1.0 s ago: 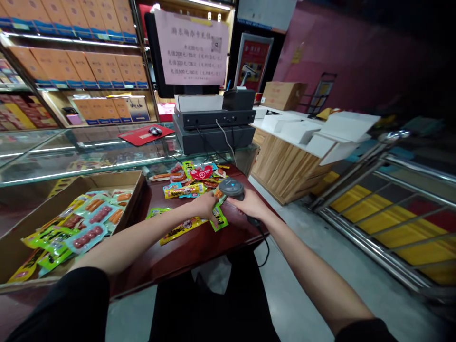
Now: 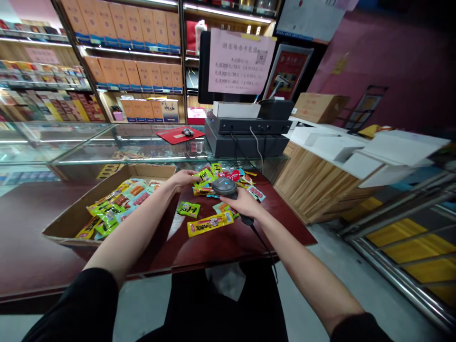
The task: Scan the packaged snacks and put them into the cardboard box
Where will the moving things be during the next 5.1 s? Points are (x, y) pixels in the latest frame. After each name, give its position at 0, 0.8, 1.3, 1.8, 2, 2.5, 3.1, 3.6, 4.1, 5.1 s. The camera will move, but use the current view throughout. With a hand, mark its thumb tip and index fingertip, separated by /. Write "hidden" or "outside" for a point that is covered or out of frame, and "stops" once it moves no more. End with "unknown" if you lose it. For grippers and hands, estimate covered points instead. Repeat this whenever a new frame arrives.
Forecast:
gray handheld barcode scanner: (225, 187) (222, 186) (194, 182) (201, 183) (224, 183) (268, 192) (261, 192) (216, 190) stops
green snack packet: (204, 177) (201, 176) (142, 174) hidden hidden hidden hidden hidden hidden hidden
green snack packet: hidden hidden hidden hidden (233, 210) (246, 202) (236, 195) (198, 172) (201, 177) (201, 177)
left hand: (205, 181)/(202, 177) (201, 178)/(198, 174) (143, 173)/(138, 170) (157, 173)/(154, 170) (195, 175)/(192, 172) (251, 201)/(247, 195) (234, 196)/(232, 194) (201, 179)/(198, 173) stops
right hand: (221, 198)/(221, 192) (218, 198)/(218, 190) (191, 196)/(192, 192) (197, 196)/(199, 193) (220, 195)/(220, 188) (263, 201)/(263, 202) (256, 202)/(258, 202) (215, 202)/(216, 197) (215, 201)/(215, 192) (214, 200)/(214, 193)

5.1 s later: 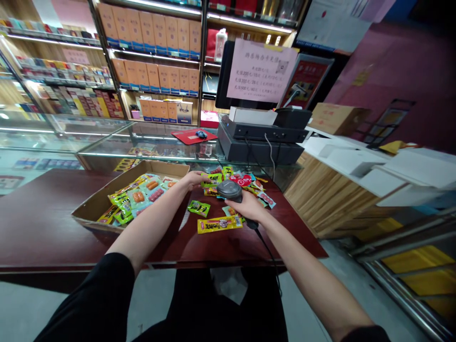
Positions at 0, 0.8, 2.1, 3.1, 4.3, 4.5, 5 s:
gray handheld barcode scanner: (229, 190) (208, 186) (289, 204) (238, 191) (239, 190) (239, 189) (217, 185)
green snack packet: (214, 178) (168, 183) (168, 183) hidden hidden hidden hidden
green snack packet: hidden (261, 207) (267, 204) (220, 171) (223, 176) (221, 173) (151, 181)
left hand: (215, 181)/(210, 177) (168, 165)/(164, 165) (259, 211)/(261, 207) (223, 176)/(219, 171) (220, 179)/(216, 175) (215, 174)/(211, 170) (149, 157)/(147, 160)
right hand: (226, 201)/(226, 195) (205, 199)/(207, 197) (285, 214)/(287, 215) (233, 201)/(234, 198) (234, 201)/(235, 197) (233, 201)/(235, 197) (212, 198)/(215, 197)

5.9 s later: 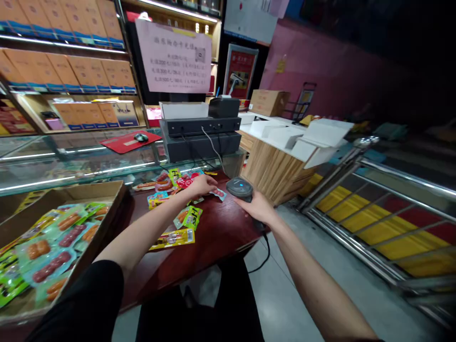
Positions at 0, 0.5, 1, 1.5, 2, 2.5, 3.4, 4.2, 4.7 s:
gray handheld barcode scanner: (239, 188) (248, 194) (208, 190) (167, 196) (165, 199) (164, 199) (128, 206) (193, 193) (215, 195)
blue mini sausage packet: (218, 194) (221, 199) (175, 193) (144, 191) (141, 186) (144, 186) (16, 225) (42, 260) (42, 260)
left hand: (217, 189)/(218, 186) (218, 198)/(220, 199) (179, 188)/(179, 190) (144, 189)/(142, 186) (138, 182)/(137, 180) (138, 183)/(137, 181) outside (165, 193)/(163, 193) (195, 218)/(201, 206)
right hand: (234, 198)/(236, 198) (243, 204)/(245, 206) (202, 202)/(205, 201) (163, 210)/(167, 206) (160, 215)/(163, 205) (160, 214)/(163, 207) (123, 228)/(134, 222) (188, 208)/(193, 205) (210, 208)/(214, 206)

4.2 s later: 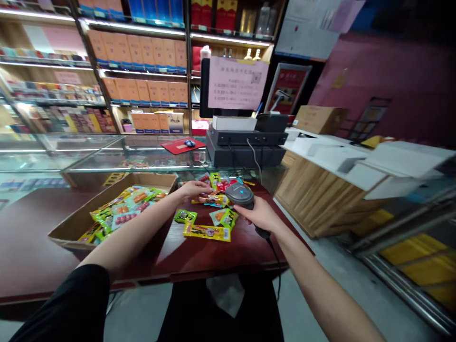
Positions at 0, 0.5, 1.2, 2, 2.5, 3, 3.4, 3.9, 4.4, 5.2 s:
gray handheld barcode scanner: (239, 195) (258, 201) (240, 199) (203, 198) (202, 197) (188, 197) (217, 196) (246, 201) (249, 206) (234, 209)
green snack packet: (228, 219) (230, 219) (213, 203) (182, 190) (179, 187) (149, 194) hidden hidden hidden hidden
green snack packet: (217, 217) (217, 217) (217, 217) (217, 217) (217, 217) (217, 217) (217, 217) (217, 217) (223, 212) (212, 198)
left hand: (215, 190)/(211, 190) (232, 220)/(238, 211) (211, 203)/(209, 199) (182, 190)/(179, 187) (177, 186)/(173, 184) (143, 176)/(139, 176) (188, 180)/(183, 177) (231, 206)/(228, 202) (221, 218)/(223, 212) (212, 196)/(209, 192)
right hand: (235, 207)/(237, 205) (253, 211)/(255, 211) (235, 210)/(239, 211) (199, 212)/(200, 207) (198, 210)/(199, 203) (185, 211)/(186, 205) (214, 209)/(216, 205) (242, 213)/(245, 213) (246, 217)/(249, 218) (232, 222)/(234, 218)

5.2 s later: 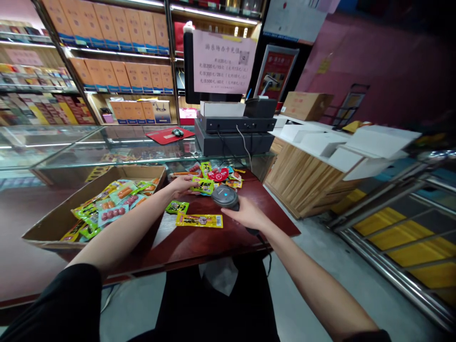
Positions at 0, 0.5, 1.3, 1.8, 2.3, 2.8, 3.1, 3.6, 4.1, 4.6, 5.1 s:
gray handheld barcode scanner: (225, 197) (226, 196) (186, 193) (207, 192) (243, 194) (247, 199) (244, 195) (236, 187) (235, 185) (232, 188) (194, 184)
green snack packet: (202, 187) (203, 185) (109, 192) hidden hidden hidden hidden hidden hidden hidden hidden
long yellow sausage packet: (194, 187) (194, 187) (194, 187) (194, 187) (194, 187) (207, 190) (196, 185) (205, 187) (206, 188) (204, 187) (124, 169)
right hand: (223, 210)/(225, 205) (224, 209)/(225, 204) (185, 208)/(184, 198) (205, 206)/(205, 197) (241, 205)/(241, 200) (245, 209)/(244, 205) (241, 206)/(240, 200) (232, 199)/(233, 195) (231, 198)/(231, 192) (228, 201)/(230, 199) (191, 198)/(195, 195)

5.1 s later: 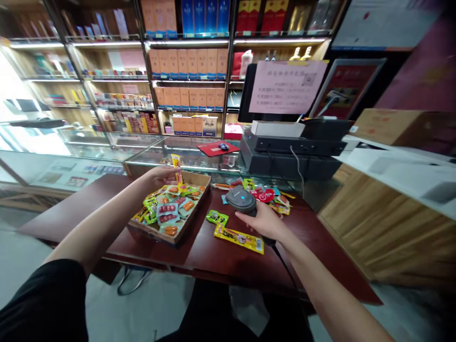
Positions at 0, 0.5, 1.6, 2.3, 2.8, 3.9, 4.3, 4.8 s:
gray handheld barcode scanner: (241, 199) (235, 200) (252, 183) (251, 188) (251, 187) (262, 185) (262, 184) (254, 190)
long yellow sausage packet: (178, 173) (155, 196) stops
long yellow sausage packet: (239, 238) (239, 238) (229, 196) (229, 197) (229, 195) (184, 192) stops
small green snack packet: (217, 218) (217, 218) (217, 218) (217, 218) (217, 218) (220, 220) (231, 206) (227, 186)
left hand: (183, 170)/(181, 171) (184, 176)/(182, 175) (234, 197)/(229, 196) (234, 198)/(230, 195) (234, 195)/(229, 193) (217, 221)/(227, 216) (235, 207)/(232, 203) (230, 185)/(224, 184)
right hand: (237, 213)/(240, 211) (232, 214)/(233, 208) (250, 193)/(247, 192) (248, 198)/(248, 199) (250, 197)/(247, 194) (260, 196)/(259, 195) (260, 195)/(257, 192) (253, 202)/(252, 199)

